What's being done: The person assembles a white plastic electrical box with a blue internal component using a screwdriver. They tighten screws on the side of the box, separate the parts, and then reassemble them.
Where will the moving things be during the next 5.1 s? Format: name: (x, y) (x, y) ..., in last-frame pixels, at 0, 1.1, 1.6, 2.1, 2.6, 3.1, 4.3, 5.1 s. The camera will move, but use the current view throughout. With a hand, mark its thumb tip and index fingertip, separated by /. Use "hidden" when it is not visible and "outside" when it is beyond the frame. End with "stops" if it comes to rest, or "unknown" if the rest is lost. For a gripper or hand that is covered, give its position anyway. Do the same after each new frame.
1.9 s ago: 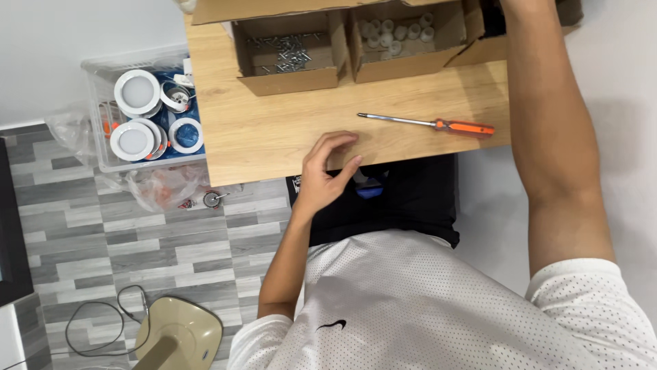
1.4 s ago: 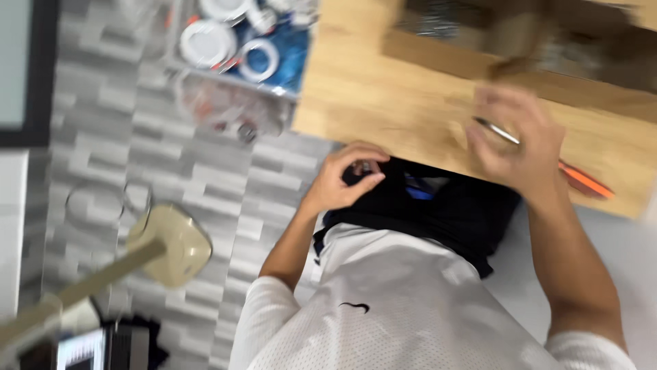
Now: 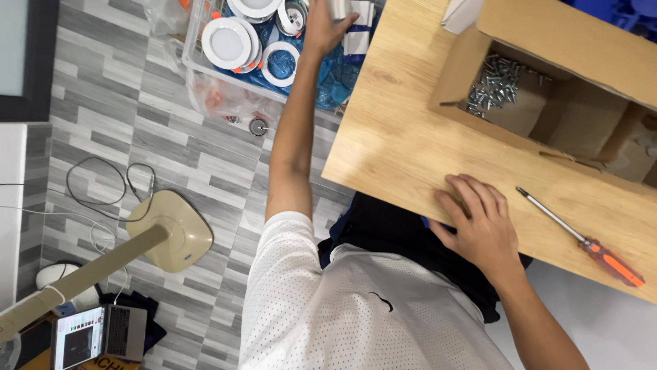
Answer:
white and blue plastic electrical box: (339, 8) (509, 226) (515, 237) (514, 232) (515, 232) (513, 234) (506, 227) (501, 228)
small white plastic bushing: hidden (517, 227) (521, 230) (524, 234) (524, 236) (521, 238) (645, 205) hidden
left hand: (357, 11)/outside (530, 252)/(534, 206) (534, 248)/(548, 244) (531, 261)/(556, 246) (531, 267)/(511, 247) (532, 267)/(515, 239) (652, 225)/(648, 203) (626, 264)/(632, 270)
right hand: (429, 212)/(440, 195) (474, 237)/(529, 216) (492, 241)/(529, 220) (488, 239)/(524, 215) (492, 243)/(528, 221) (491, 244)/(525, 220) (490, 243)/(531, 222) (486, 240)/(525, 213)

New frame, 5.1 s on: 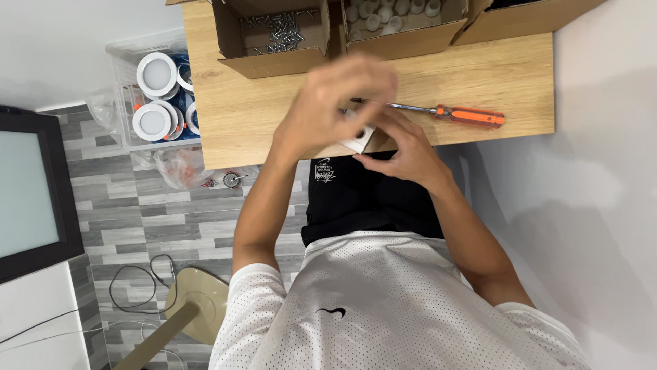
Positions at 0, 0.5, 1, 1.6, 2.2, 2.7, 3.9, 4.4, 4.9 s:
orange-handled screwdriver: (433, 110) (435, 114) (463, 113) (467, 132) stops
white and blue plastic electrical box: (357, 137) (348, 133) (340, 111) (356, 106) stops
left hand: (382, 95)/(391, 97) (345, 150)/(367, 134) (335, 140)/(339, 90) (375, 124)/(361, 85) stops
right hand: (357, 154)/(361, 114) (452, 126)/(469, 96) (491, 123)/(511, 114) (512, 133)/(520, 130) (512, 126)/(519, 126) (516, 127)/(520, 130) (490, 141)/(506, 132) (494, 139)/(510, 128) (498, 136)/(507, 128)

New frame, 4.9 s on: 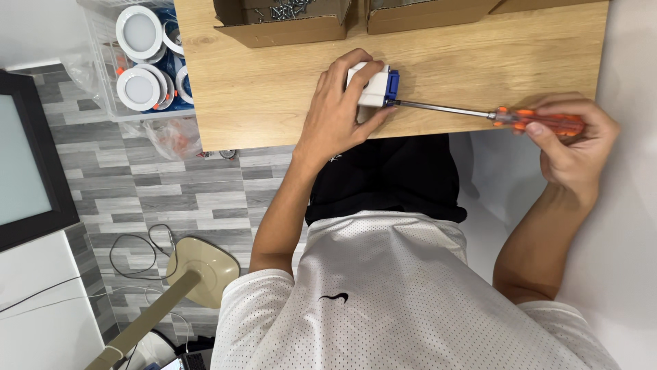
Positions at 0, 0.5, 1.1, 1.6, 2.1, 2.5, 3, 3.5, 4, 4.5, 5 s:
orange-handled screwdriver: (491, 115) (489, 118) (490, 113) (492, 115) (490, 120) (493, 116) (495, 117) (501, 114) (493, 115) (498, 119) (507, 125)
left hand: (395, 107)/(380, 64) (382, 108)/(379, 64) (384, 105)/(376, 60) (384, 106)/(375, 62) (384, 105)/(375, 61) (386, 106)/(377, 62) (386, 105)/(377, 60) (388, 98)/(389, 77) (386, 98)/(386, 89) (386, 101)/(382, 97) (394, 107)/(395, 101)
right hand: (529, 123)/(540, 113) (527, 120)/(531, 115) (526, 122)/(544, 116) (533, 122)/(544, 113) (533, 124)/(533, 117) (524, 148)/(555, 101) (526, 133)/(544, 135) (530, 131)/(551, 136) (522, 133)/(542, 135) (533, 130)/(547, 128) (550, 144)/(566, 145)

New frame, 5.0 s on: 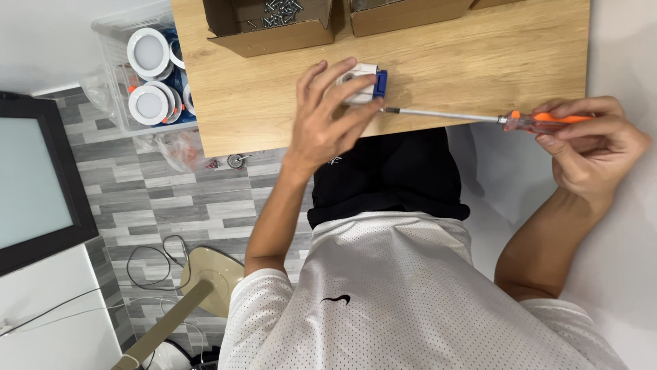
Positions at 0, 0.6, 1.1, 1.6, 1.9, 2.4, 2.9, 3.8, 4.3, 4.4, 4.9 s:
orange-handled screwdriver: (498, 119) (507, 103) (505, 105) (489, 109) (481, 107) (477, 108) stops
left hand: (383, 108)/(383, 101) (337, 56)/(332, 44) (382, 110)/(376, 73) (379, 112)/(375, 87) (381, 111)/(377, 83) stops
right hand: (542, 135)/(559, 136) (563, 119)/(574, 104) (573, 115)/(573, 108) (551, 116)/(555, 107) (540, 113)/(544, 104) (537, 104)/(530, 103) (510, 119)/(522, 108) (505, 126)/(526, 107) (510, 120)/(523, 111) (503, 121)/(525, 108) (510, 123)/(524, 117)

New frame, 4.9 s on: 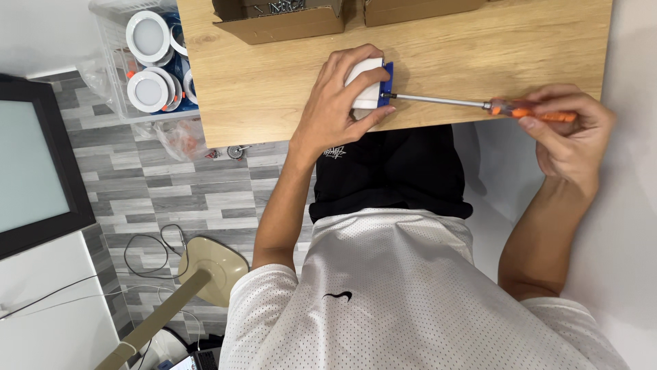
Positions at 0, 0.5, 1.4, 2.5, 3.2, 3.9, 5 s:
orange-handled screwdriver: (485, 105) (484, 108) (481, 112) (484, 113) (484, 111) (490, 113) (504, 104)
left hand: (394, 106)/(387, 77) (394, 107)/(387, 78) (394, 107)/(385, 79) (394, 107)/(386, 77) (380, 100)/(384, 79) (387, 98)/(382, 86) (359, 63)/(348, 48)
right hand: (522, 120)/(537, 114) (523, 116)/(536, 107) (530, 104)/(521, 112) (527, 112)/(530, 110) (512, 126)/(536, 113) (529, 123)/(541, 119) (539, 130)/(559, 118)

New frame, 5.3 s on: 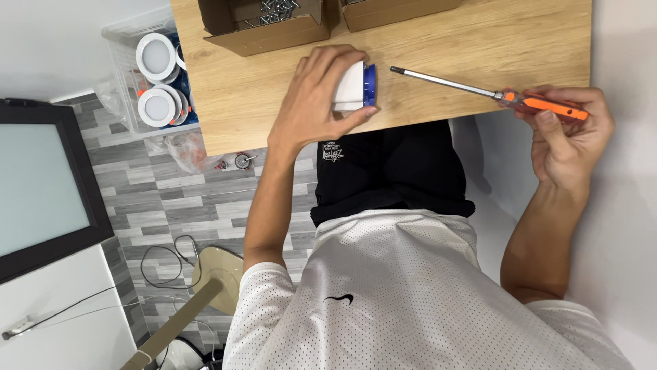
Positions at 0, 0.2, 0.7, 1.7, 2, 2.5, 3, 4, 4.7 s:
orange-handled screwdriver: (493, 95) (489, 94) (478, 107) (467, 112) stops
left hand: (377, 111)/(364, 56) (374, 104)/(364, 64) (372, 104)/(364, 86) stops
right hand: (541, 109)/(551, 99) (545, 106)/(550, 97) (541, 110)/(539, 104) (509, 117)/(512, 107) (501, 126)/(519, 113) (504, 121)/(510, 109) (507, 110)/(506, 107) (511, 102)/(506, 109) (509, 113)/(513, 108)

